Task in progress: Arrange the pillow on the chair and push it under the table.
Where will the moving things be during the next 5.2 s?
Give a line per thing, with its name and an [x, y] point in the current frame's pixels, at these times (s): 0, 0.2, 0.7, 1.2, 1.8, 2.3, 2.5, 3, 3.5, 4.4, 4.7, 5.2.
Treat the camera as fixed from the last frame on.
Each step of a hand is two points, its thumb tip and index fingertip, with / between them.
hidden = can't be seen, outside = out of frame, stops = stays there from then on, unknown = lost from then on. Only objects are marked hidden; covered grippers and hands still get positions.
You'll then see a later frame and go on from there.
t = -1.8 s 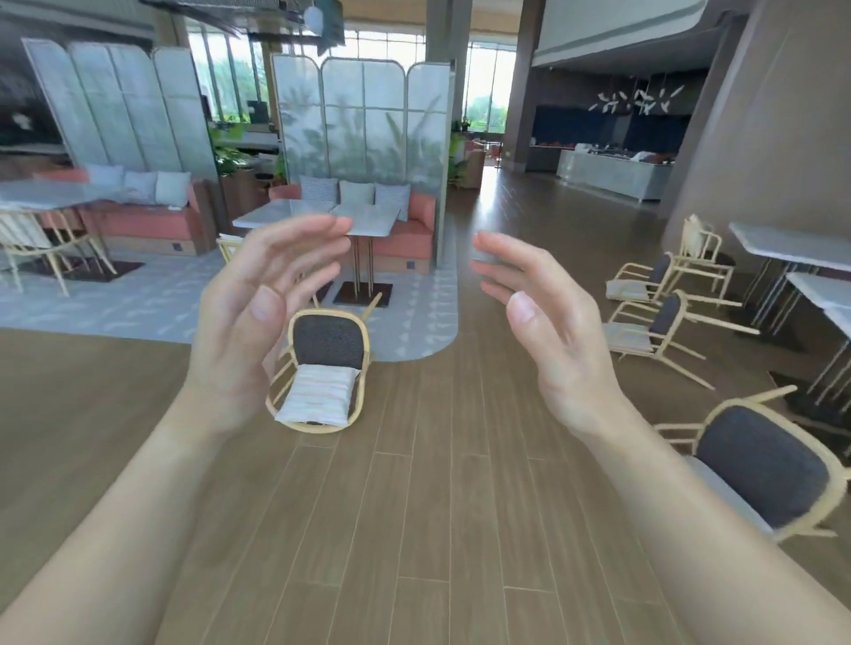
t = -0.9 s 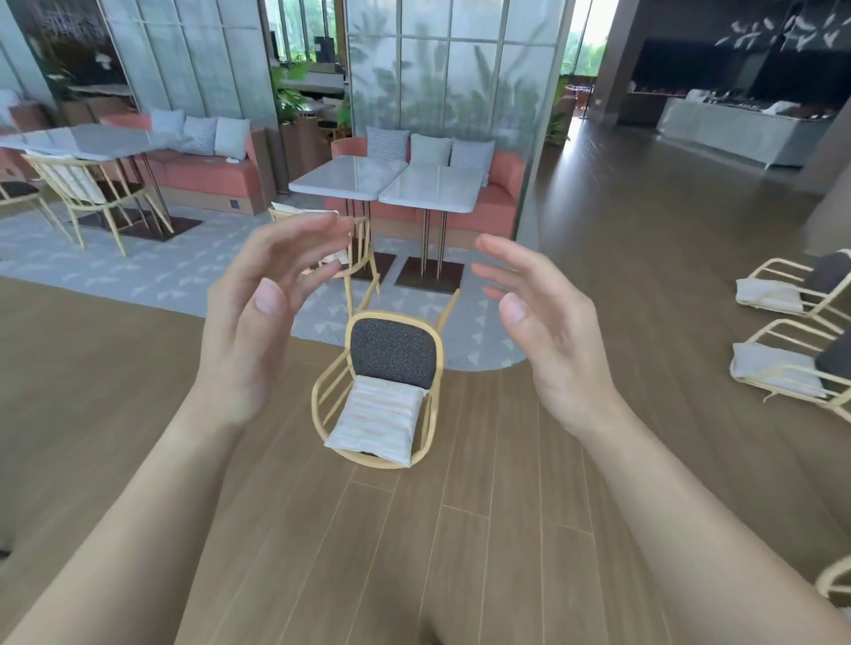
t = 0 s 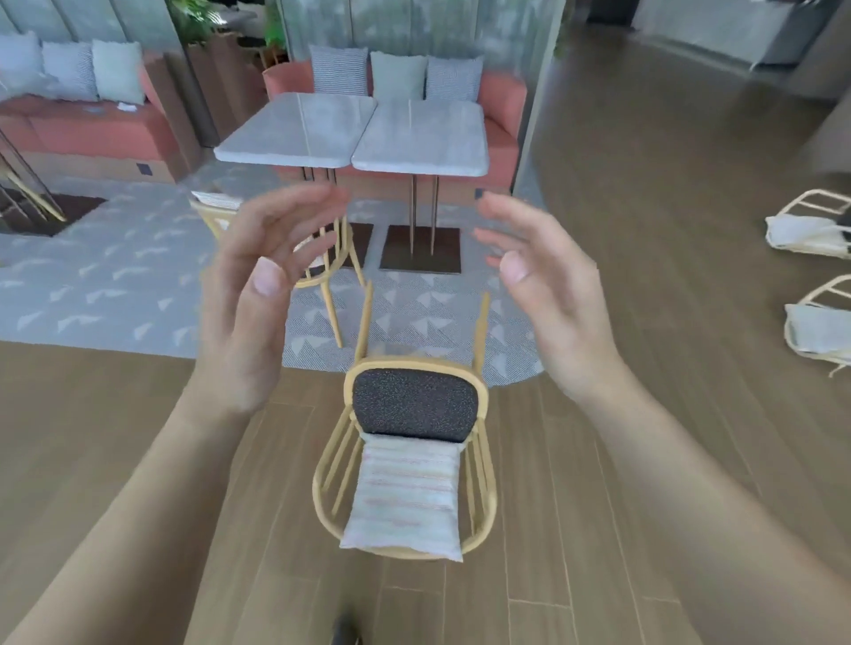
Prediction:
wooden armchair with dark seat: [412, 428] [412, 428] [412, 428] [412, 428] [412, 430] [426, 353] [427, 316] [428, 274] [429, 257] [426, 238] [425, 239] [433, 220]
white striped pillow: [406, 495] [406, 495] [406, 495] [409, 490] [409, 495] [422, 427] [427, 385] [431, 323] [432, 287] [429, 251] [430, 250] [436, 230]
left hand: [290, 238]/[331, 193] [340, 242]/[366, 226] [394, 419]/[404, 404] [402, 483]/[394, 457] [383, 480]/[375, 470] [391, 400]/[385, 400] [392, 350]/[383, 356] [401, 295]/[390, 307] [401, 262]/[396, 279] [421, 282]/[421, 274] [420, 282]/[413, 285] [424, 254]/[422, 257]
right hand: [500, 253]/[484, 205] [450, 268]/[450, 239] [434, 411]/[438, 398] [425, 485]/[442, 461] [434, 486]/[440, 477] [452, 404]/[462, 402] [456, 359]/[464, 365] [457, 300]/[458, 311] [459, 265]/[459, 281] [432, 279]/[442, 268] [435, 278]/[444, 282] [445, 255]/[447, 258]

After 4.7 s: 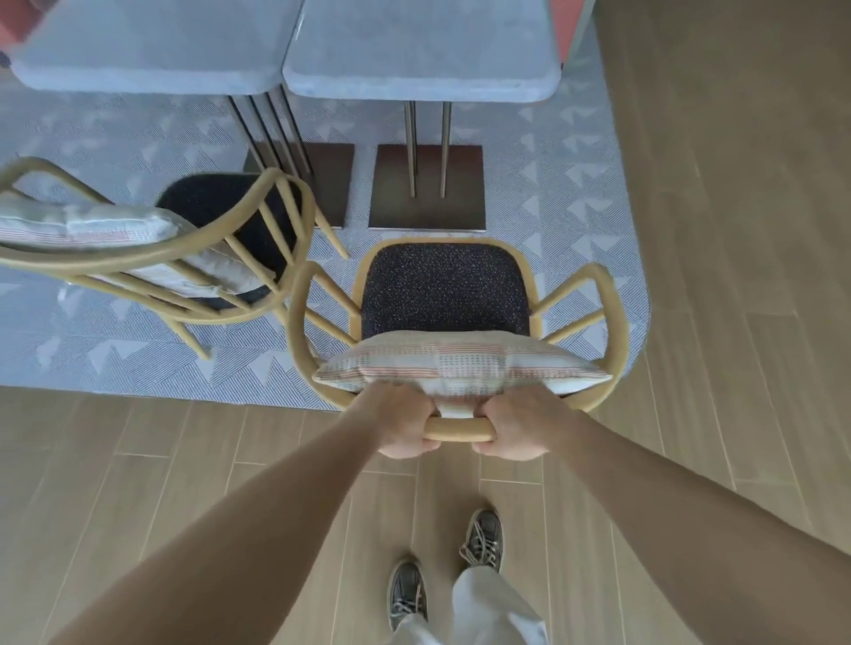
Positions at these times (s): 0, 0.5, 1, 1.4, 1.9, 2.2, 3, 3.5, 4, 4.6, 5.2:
wooden armchair with dark seat: [445, 319] [459, 250] [448, 176] [452, 156] [455, 153] [447, 183] [418, 200] [413, 197] [408, 206] [409, 201] [404, 175]
white striped pillow: [459, 363] [467, 287] [463, 203] [470, 176] [470, 177] [469, 208] [436, 235] [428, 233] [420, 238] [418, 235] [410, 210]
left hand: [438, 436]/[425, 426] [443, 344]/[440, 341] [437, 251]/[432, 252] [449, 226]/[440, 229] [453, 228]/[443, 231] [445, 264]/[445, 261] [410, 292]/[397, 291] [402, 291]/[389, 283] [394, 297]/[379, 294] [394, 291]/[378, 284] [394, 212]/[395, 224]
right hand: [471, 438]/[489, 435] [487, 345]/[489, 341] [478, 255]/[479, 253] [484, 225]/[486, 223] [474, 226]/[490, 229] [481, 264]/[486, 267] [446, 290]/[451, 293] [437, 289]/[443, 290] [433, 293]/[440, 294] [428, 290]/[438, 288] [402, 228]/[418, 235]

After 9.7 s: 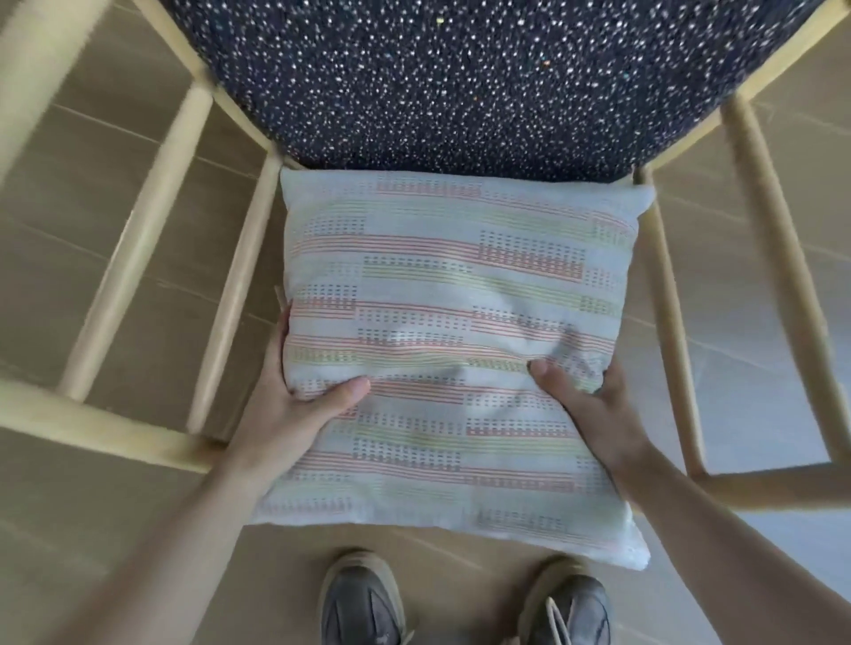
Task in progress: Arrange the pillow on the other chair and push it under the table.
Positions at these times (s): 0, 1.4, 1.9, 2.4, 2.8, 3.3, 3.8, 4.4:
white striped pillow: [452, 359] hidden hidden hidden hidden hidden hidden outside

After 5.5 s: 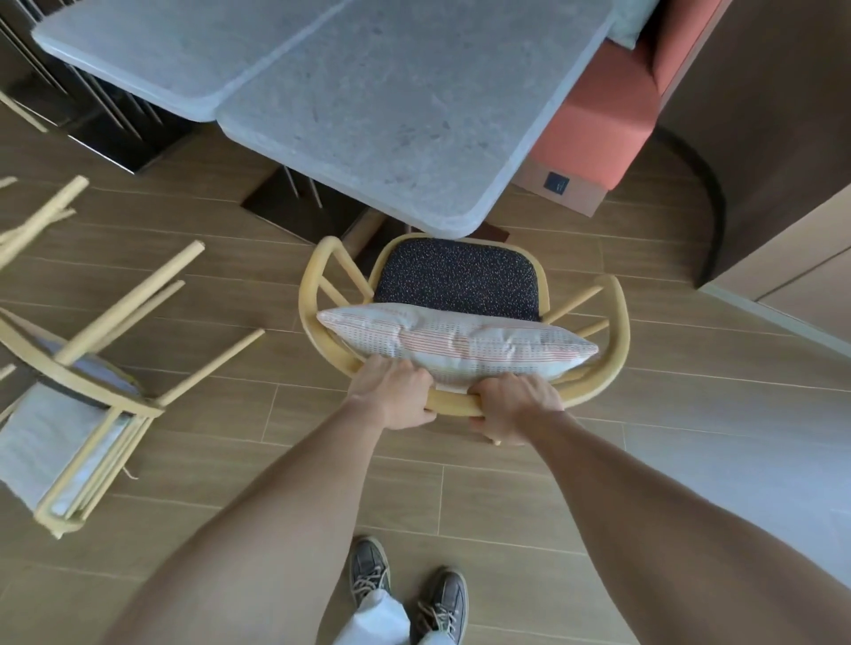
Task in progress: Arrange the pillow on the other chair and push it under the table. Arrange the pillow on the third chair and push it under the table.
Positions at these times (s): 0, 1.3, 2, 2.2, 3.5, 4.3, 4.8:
wooden armchair with dark seat: [460, 306] [405, 316] stops
white striped pillow: [455, 342] [399, 356] stops
wooden armchair with dark seat: [77, 392] [77, 392] [77, 392] [77, 392] [77, 392] [77, 392] [50, 376]
white striped pillow: [56, 446] [56, 446] [56, 446] [56, 446] [56, 446] [62, 441] [30, 454]

